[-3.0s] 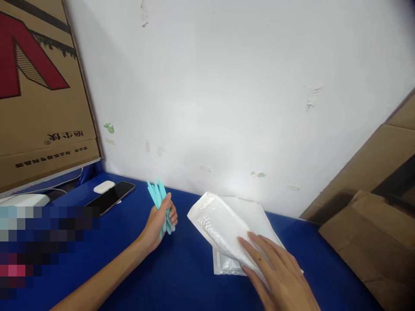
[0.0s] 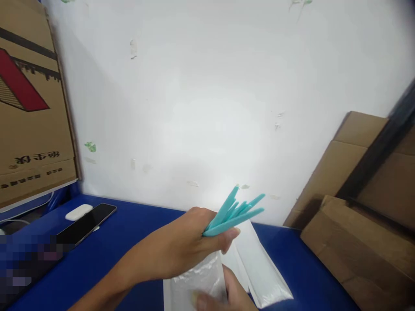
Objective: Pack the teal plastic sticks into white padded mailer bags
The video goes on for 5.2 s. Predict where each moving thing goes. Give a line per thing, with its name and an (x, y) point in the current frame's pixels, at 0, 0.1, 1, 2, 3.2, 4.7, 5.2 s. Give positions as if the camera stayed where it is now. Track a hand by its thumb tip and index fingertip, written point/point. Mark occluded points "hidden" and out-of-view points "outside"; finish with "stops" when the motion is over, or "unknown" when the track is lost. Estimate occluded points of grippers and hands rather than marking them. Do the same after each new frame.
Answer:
bunch of teal plastic sticks: (230, 217) (222, 205) (201, 186) (168, 160) hidden hidden hidden
white padded mailer bag: hidden hidden (191, 245) (190, 243) (193, 239) (188, 241) (183, 248)
left hand: (234, 228)/(219, 247) (229, 214)/(217, 230) (212, 191)/(195, 202) (188, 162)/(196, 157) (198, 194)/(199, 202) (178, 211)/(181, 217) unknown

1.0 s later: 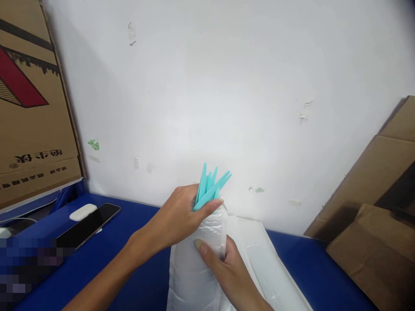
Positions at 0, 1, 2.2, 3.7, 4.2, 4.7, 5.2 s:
bunch of teal plastic sticks: (208, 191) (167, 160) hidden hidden hidden hidden hidden
white padded mailer bag: (196, 263) (195, 261) (199, 261) (192, 266) (185, 276) (146, 274) (247, 276)
left hand: (222, 198)/(201, 210) (192, 163)/(202, 156) (205, 204)/(206, 212) (180, 224)/(183, 232) unknown
right hand: (201, 237)/(197, 231) (198, 245)/(194, 237) (205, 237)/(198, 230) (230, 233)/(217, 238) (235, 235)/(223, 245) outside/(179, 274) (246, 212)/(243, 237)

